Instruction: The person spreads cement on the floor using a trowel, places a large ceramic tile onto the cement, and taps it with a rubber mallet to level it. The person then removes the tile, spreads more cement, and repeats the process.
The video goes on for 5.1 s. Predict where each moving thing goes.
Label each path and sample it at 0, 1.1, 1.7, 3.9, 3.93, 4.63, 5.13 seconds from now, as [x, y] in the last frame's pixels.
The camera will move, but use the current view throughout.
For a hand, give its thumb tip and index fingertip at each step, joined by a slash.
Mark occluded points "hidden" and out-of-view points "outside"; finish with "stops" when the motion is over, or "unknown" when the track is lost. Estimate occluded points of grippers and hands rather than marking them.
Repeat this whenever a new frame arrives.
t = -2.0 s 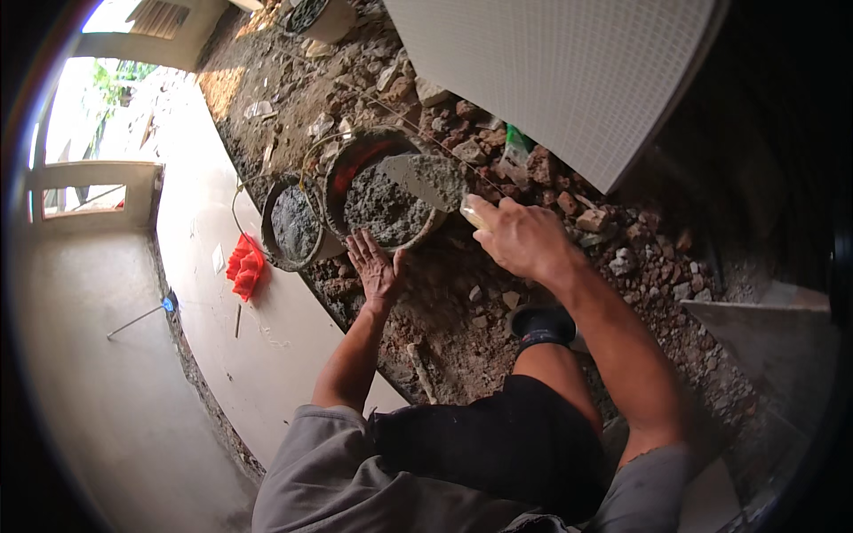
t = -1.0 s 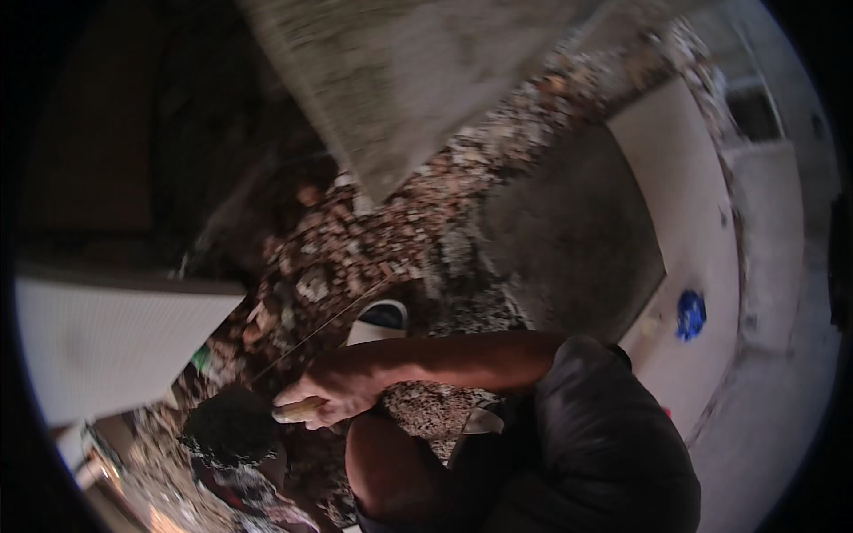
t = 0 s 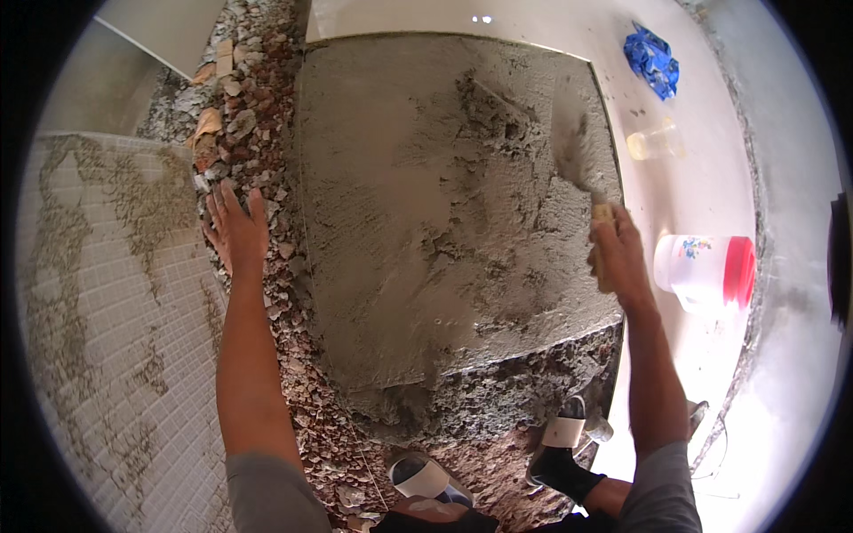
steel trowel with wooden handle: [582, 167] [348, 92] [338, 80] [558, 109] [566, 109] [579, 156] [500, 237]
left hand: [257, 195]/[223, 185] [275, 216]/[241, 198] unknown
right hand: [594, 214]/[595, 206] [351, 123]/[382, 112] [356, 83]/[377, 86] [579, 123]/[580, 125] [582, 128]/[580, 135] [603, 185]/[603, 186] [533, 279]/[539, 264]

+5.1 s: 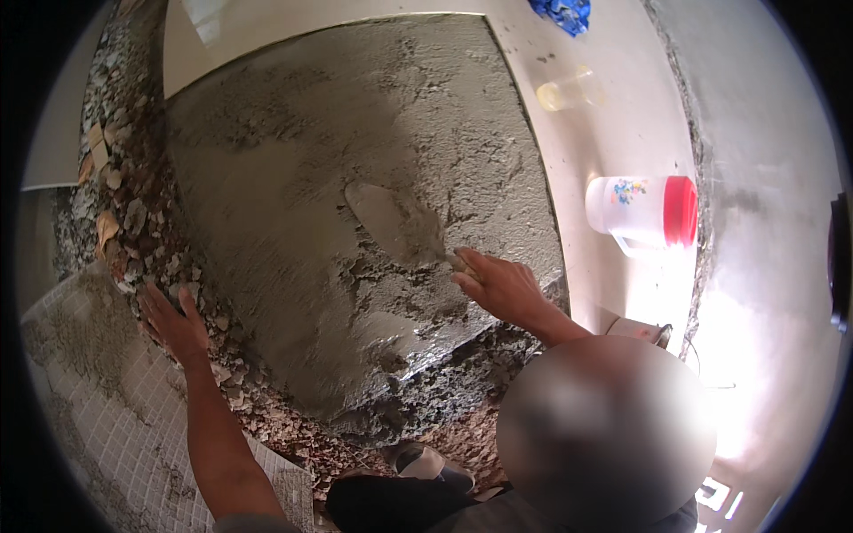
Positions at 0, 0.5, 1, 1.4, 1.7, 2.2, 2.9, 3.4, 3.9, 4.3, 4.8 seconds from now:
steel trowel with wooden handle: [416, 237] [500, 224] [506, 181] [482, 176] [401, 101] [415, 144] [360, 150] [522, 58] [487, 56] [488, 55] [497, 52]
right hand: [459, 273]/[463, 251] [513, 268]/[517, 262] [511, 228]/[520, 208] [472, 192]/[467, 194] [417, 131]/[418, 136] [450, 186]/[465, 177] [405, 182]/[415, 178] [525, 102]/[539, 92] [501, 75]/[500, 88] [508, 73]/[510, 75] [513, 73]/[513, 81]

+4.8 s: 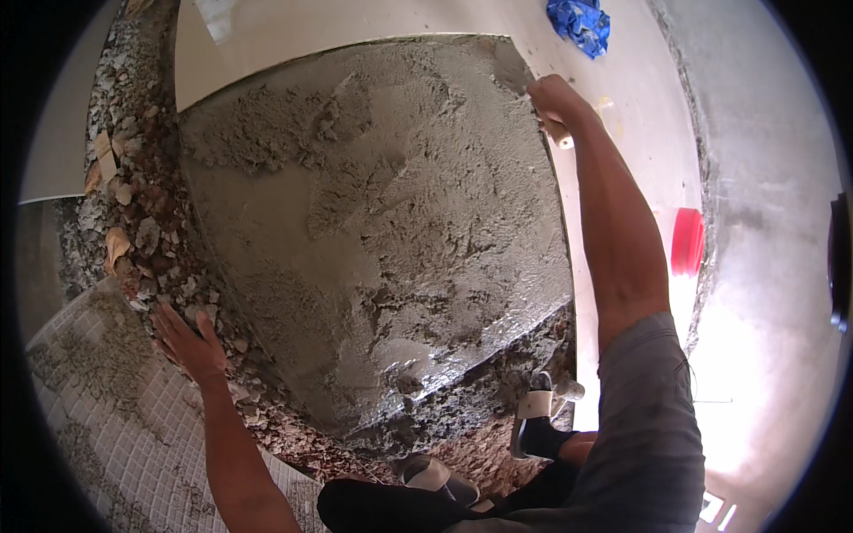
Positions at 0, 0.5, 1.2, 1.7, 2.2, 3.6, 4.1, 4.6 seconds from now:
steel trowel with wooden handle: [520, 77] [517, 94] [421, 105] [255, 138] [326, 130] [365, 185] [528, 251] [408, 335]
right hand: [535, 100]/[534, 107] [536, 126]/[530, 129] [429, 131]/[434, 138] [280, 148]/[305, 130] [361, 156]/[368, 133] [393, 242]/[381, 214] [534, 279]/[533, 272] [448, 376]/[448, 351]

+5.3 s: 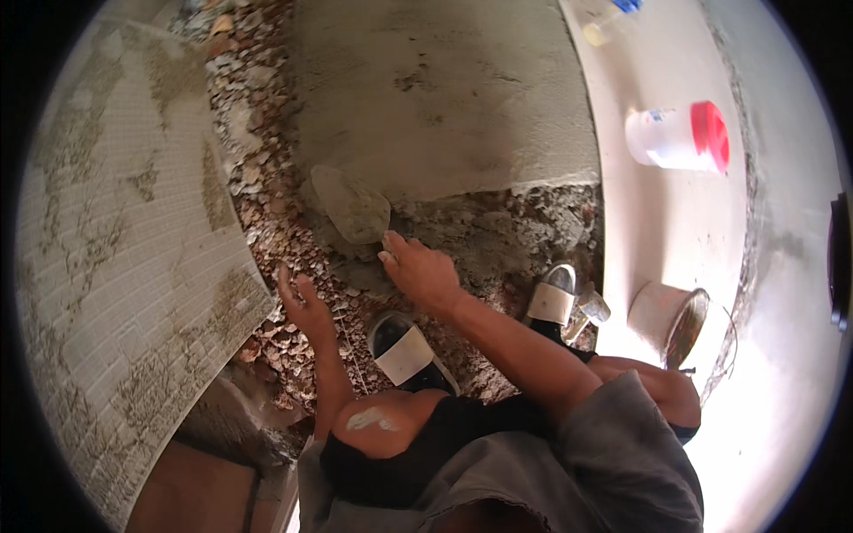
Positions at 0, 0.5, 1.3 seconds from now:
steel trowel with wooden handle: [363, 217] [541, 154] [312, 338]
left hand: [297, 277]/[279, 266] [307, 276]/[291, 266] [370, 375]/[362, 367]
right hand: [387, 258]/[394, 241] [548, 177]/[544, 179] [368, 323]/[345, 296]

